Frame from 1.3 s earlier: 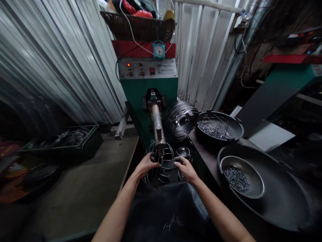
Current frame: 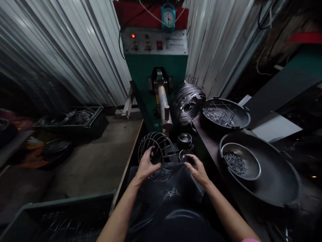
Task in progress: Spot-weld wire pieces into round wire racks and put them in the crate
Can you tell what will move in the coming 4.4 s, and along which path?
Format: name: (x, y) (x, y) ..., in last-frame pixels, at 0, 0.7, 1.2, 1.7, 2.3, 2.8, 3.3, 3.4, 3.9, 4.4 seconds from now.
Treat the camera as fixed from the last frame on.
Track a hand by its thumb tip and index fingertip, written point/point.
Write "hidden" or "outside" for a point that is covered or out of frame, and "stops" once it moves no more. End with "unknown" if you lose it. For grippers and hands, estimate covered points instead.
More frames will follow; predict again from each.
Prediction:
round wire rack: (156, 157) (154, 157) (153, 159) (154, 152) (152, 150) (154, 154) (157, 153) (159, 156) (163, 151) (164, 147)
dark-handled pliers: hidden hidden hidden (281, 228) (201, 179) (194, 181) (215, 188) (227, 196) hidden hidden
small flat metal spacer plate: (185, 159) hidden hidden hidden hidden hidden hidden hidden hidden (169, 149)
left hand: (159, 163)/(155, 147) (160, 170)/(156, 156) (157, 168)/(148, 156) (163, 169)/(153, 156) (161, 166)/(160, 159) (162, 167)/(162, 161) (163, 166)/(157, 155) (163, 165)/(156, 152) (162, 158)/(158, 145) (167, 155)/(161, 143)
right hand: (186, 162)/(185, 156) (261, 210)/(271, 219) (258, 215)/(270, 220) (276, 230)/(277, 224) (202, 187)/(198, 172) (198, 190)/(195, 174) (213, 194)/(210, 179) (231, 207)/(227, 195) (218, 181)/(216, 177) (173, 149)/(173, 149)

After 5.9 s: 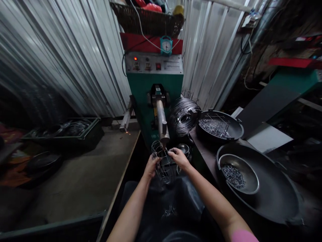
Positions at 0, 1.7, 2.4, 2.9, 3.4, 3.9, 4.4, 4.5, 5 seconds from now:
round wire rack: (164, 162) (162, 162) (153, 157) (162, 163) stops
small flat metal spacer plate: (166, 161) (166, 161) (166, 161) (167, 162) (168, 162) (167, 162) (166, 161) (167, 164) (170, 170)
left hand: (161, 158)/(158, 153) (157, 150)/(157, 154) (156, 157)/(149, 159) (157, 153)/(157, 156) (158, 152)/(158, 156) (157, 152)/(156, 158) (155, 153)/(157, 158) (155, 160)/(154, 158) (161, 174)/(158, 159)
right hand: (167, 152)/(168, 154) (169, 155)/(168, 156) (168, 156)/(170, 154) (171, 155)/(168, 155) (170, 156)/(167, 156) (171, 159)/(169, 158) (170, 159)/(169, 157) (172, 167)/(171, 165) (174, 170)/(173, 170)

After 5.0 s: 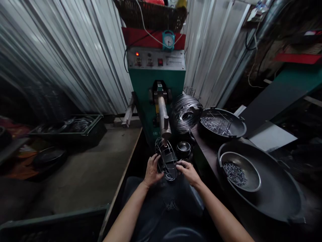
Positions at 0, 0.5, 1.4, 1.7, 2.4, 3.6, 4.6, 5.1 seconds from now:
small flat metal spacer plate: (172, 165) (168, 158) (167, 156) (168, 157) (167, 157) (168, 161) (167, 155) (168, 156)
left hand: (162, 170)/(160, 155) (164, 164)/(162, 155) (163, 161)/(160, 151) (163, 161)/(159, 151) (161, 161)/(159, 150) (164, 158)/(159, 148) (161, 154)/(159, 152) (161, 153)/(161, 153)
right hand: (176, 165)/(174, 166) (172, 157)/(171, 157) (169, 150)/(170, 152) (169, 150)/(170, 152) (169, 151)/(170, 154) (172, 157)/(172, 160) (169, 151)/(168, 151) (169, 152)/(171, 154)

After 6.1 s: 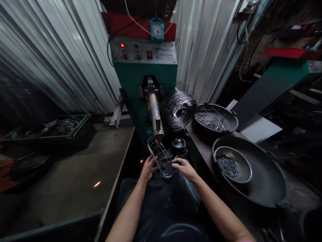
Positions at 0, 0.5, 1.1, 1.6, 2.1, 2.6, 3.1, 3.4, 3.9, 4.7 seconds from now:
small flat metal spacer plate: (168, 164) (162, 156) (166, 162) (166, 161) (162, 156) (163, 161) (163, 156) (163, 157) (163, 157) (182, 163)
left hand: (157, 157)/(156, 154) (154, 153)/(156, 154) (159, 165)/(156, 154) (157, 164)/(158, 156) (156, 162)/(156, 152) (159, 164)/(155, 153) (161, 161)/(156, 151) (159, 161)/(155, 151) (162, 161)/(156, 151) (160, 158)/(154, 152)
right hand: (171, 164)/(170, 164) (165, 154)/(164, 154) (169, 162)/(170, 163) (170, 160)/(170, 161) (167, 157)/(167, 158) (168, 163)/(167, 162) (166, 153)/(166, 153) (166, 156)/(167, 156) (167, 154)/(167, 153) (180, 169)/(179, 168)

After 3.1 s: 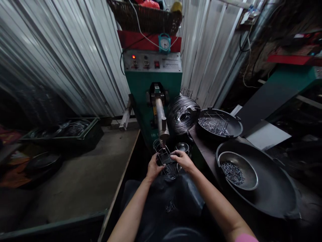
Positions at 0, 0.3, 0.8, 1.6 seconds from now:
small flat metal spacer plate: (167, 159) (167, 160) (167, 159) (186, 167)
right hand: (170, 156)/(169, 156) (170, 158)/(171, 159) (170, 157)/(171, 157) (183, 173)/(182, 172)

